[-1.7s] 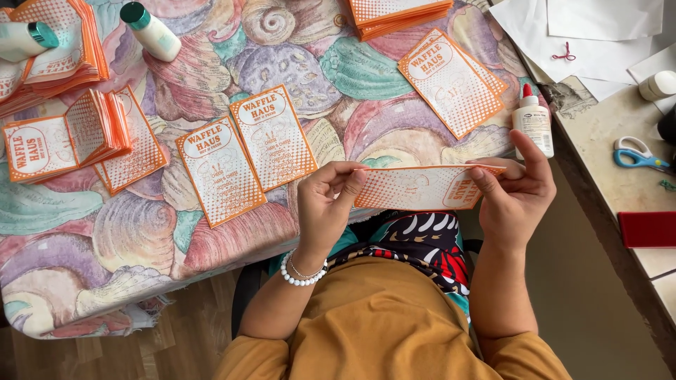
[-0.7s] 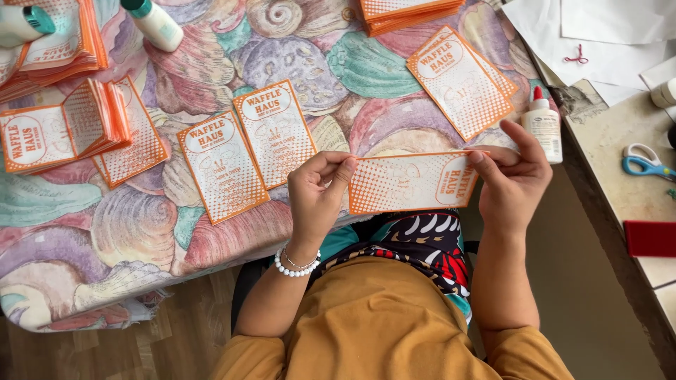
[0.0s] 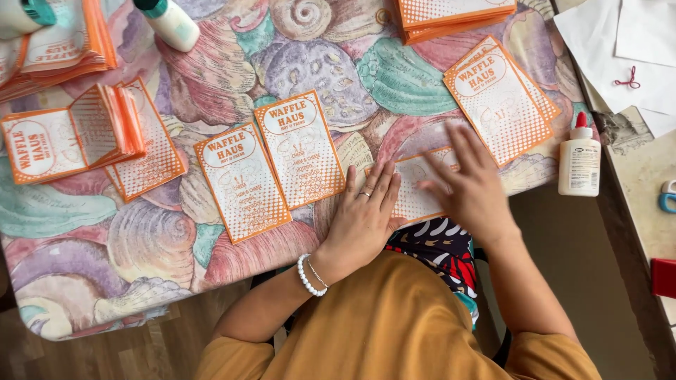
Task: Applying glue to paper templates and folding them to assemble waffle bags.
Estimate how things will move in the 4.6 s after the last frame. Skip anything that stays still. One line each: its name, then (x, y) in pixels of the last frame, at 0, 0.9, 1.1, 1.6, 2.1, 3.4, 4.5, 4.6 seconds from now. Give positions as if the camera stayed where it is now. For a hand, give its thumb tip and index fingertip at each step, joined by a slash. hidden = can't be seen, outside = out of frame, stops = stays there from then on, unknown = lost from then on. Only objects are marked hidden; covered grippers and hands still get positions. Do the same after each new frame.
orange and white paper waffle bag: (418, 187) (426, 184) (427, 186) (459, 193) (510, 88) (521, 87) stops
orange and white paper waffle bag: (300, 150) (300, 150) (300, 150) (300, 150) (304, 148) (376, 148) (401, 152) (401, 152)
left hand: (410, 218)/(400, 175) (408, 214)/(400, 173) (407, 215)/(399, 173) (435, 254)/(424, 214) (349, 195)/(337, 168) (346, 191)/(343, 166) (385, 187)/(377, 174) (385, 184)/(378, 173)
right hand: (426, 176)/(426, 152) (452, 173)/(448, 143) (469, 163)/(462, 139) (463, 217)/(499, 183) (519, 105)/(552, 54) (393, 206)/(387, 180) outside outside

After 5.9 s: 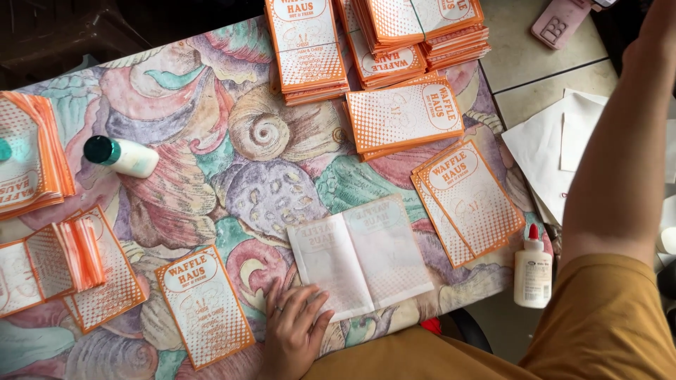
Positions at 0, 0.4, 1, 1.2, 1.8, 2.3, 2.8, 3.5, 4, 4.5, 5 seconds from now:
orange and white paper waffle bag: (360, 259) (362, 259) (358, 246) (358, 247) (365, 241) (369, 230) (371, 225) (378, 223) stops
white glue bottle with red nozzle: (532, 274) (532, 274) (526, 277) (529, 280) outside (590, 368) (453, 294) (394, 310) (379, 320) (389, 313) (421, 302)
left hand: (331, 309)/(327, 296) (344, 328)/(346, 315) (357, 308)/(374, 280) (350, 309)/(369, 287) (335, 308)/(338, 288) (333, 309)/(341, 277) (334, 306)/(338, 276) stops

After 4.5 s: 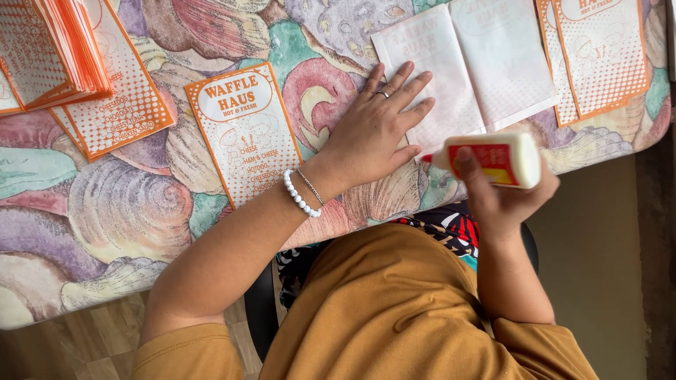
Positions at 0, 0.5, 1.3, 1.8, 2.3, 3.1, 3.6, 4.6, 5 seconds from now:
orange and white paper waffle bag: (466, 70) (466, 69) (466, 70) (466, 72) (465, 72) (461, 79) (450, 76) (435, 80) (436, 78)
white glue bottle with red nozzle: (489, 159) (534, 145) (558, 146) (582, 147) (564, 145) (666, 173) outside (482, 181) (480, 179)
left hand: (420, 150)/(431, 101) (421, 149)/(433, 101) (419, 148)/(432, 101) (420, 148)/(433, 100) (419, 147)/(433, 100) (400, 120)/(437, 106) (393, 122)/(433, 105) (424, 152)/(443, 106) (413, 165)/(440, 111)
right hand: (465, 147)/(498, 159) (511, 129)/(541, 140) (539, 129)/(577, 144) (568, 127)/(600, 140) (552, 127)/(588, 140) outside/(665, 176) outside (455, 170)/(475, 175) (454, 167)/(475, 169)

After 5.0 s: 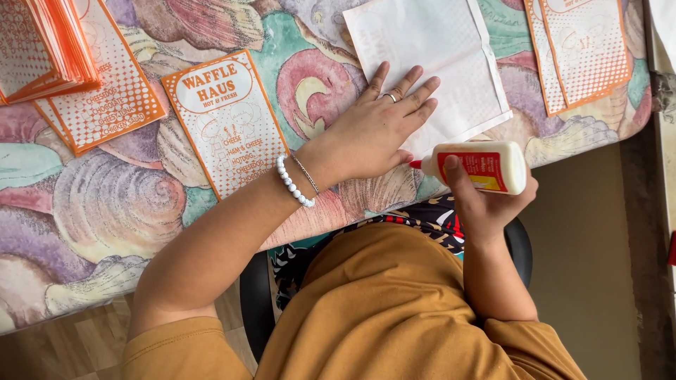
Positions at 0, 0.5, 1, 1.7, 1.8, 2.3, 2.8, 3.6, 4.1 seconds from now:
white glue bottle with red nozzle: (475, 167) (487, 163) (494, 162) (534, 145) (544, 139) (554, 138) (568, 134) (599, 129) (590, 134)
right hand: (450, 156)/(470, 158) (459, 158)/(504, 165) (477, 152)/(531, 164) (517, 127)/(546, 139) (528, 123)/(560, 133) (534, 124)/(572, 134) (547, 118)/(585, 130) (573, 113)/(590, 126) (568, 115)/(577, 132)

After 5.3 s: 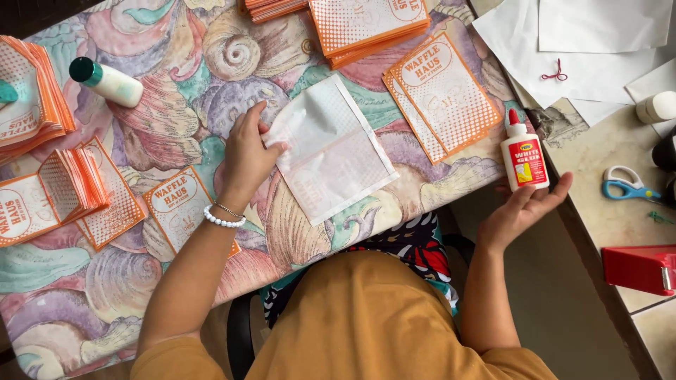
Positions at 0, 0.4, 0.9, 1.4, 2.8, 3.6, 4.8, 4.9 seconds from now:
orange and white paper waffle bag: (330, 149) (329, 147) (346, 166) (351, 188) (373, 220) (375, 243) (365, 226) (366, 226)
left hand: (282, 147)/(263, 104) (281, 145)/(260, 112) (307, 187)/(307, 168) (317, 161)/(316, 141) (372, 194)/(359, 168) (359, 227)/(348, 201) (337, 203)/(338, 199) (337, 205)/(339, 201)
right hand: (534, 187)/(571, 179) (548, 218)/(598, 219) (573, 260)/(617, 256) (501, 230)/(514, 221) (406, 190)/(432, 156) (375, 209)/(390, 149) (399, 195)/(453, 138) (398, 195)/(454, 138)

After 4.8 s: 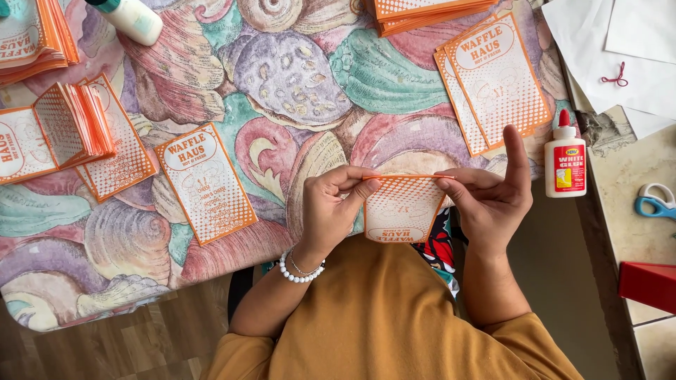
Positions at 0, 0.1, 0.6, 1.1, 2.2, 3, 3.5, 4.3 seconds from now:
orange and white paper waffle bag: (402, 208) (403, 208) (406, 208) (406, 210) (393, 215) (388, 175) (398, 185) (398, 185)
left hand: (377, 180)/(378, 175) (377, 182)/(378, 178) (375, 181)/(378, 181) (370, 184)/(376, 185) (387, 183)/(391, 184) (321, 190)/(327, 178) (341, 179)/(343, 180) (326, 170)/(330, 165)
right hand: (441, 180)/(515, 126) (441, 180)/(516, 126) (441, 182)/(511, 131) (445, 182)/(492, 141) (414, 181)/(472, 126) (420, 185)/(453, 114) (463, 179)/(523, 99) (480, 163)/(548, 114)

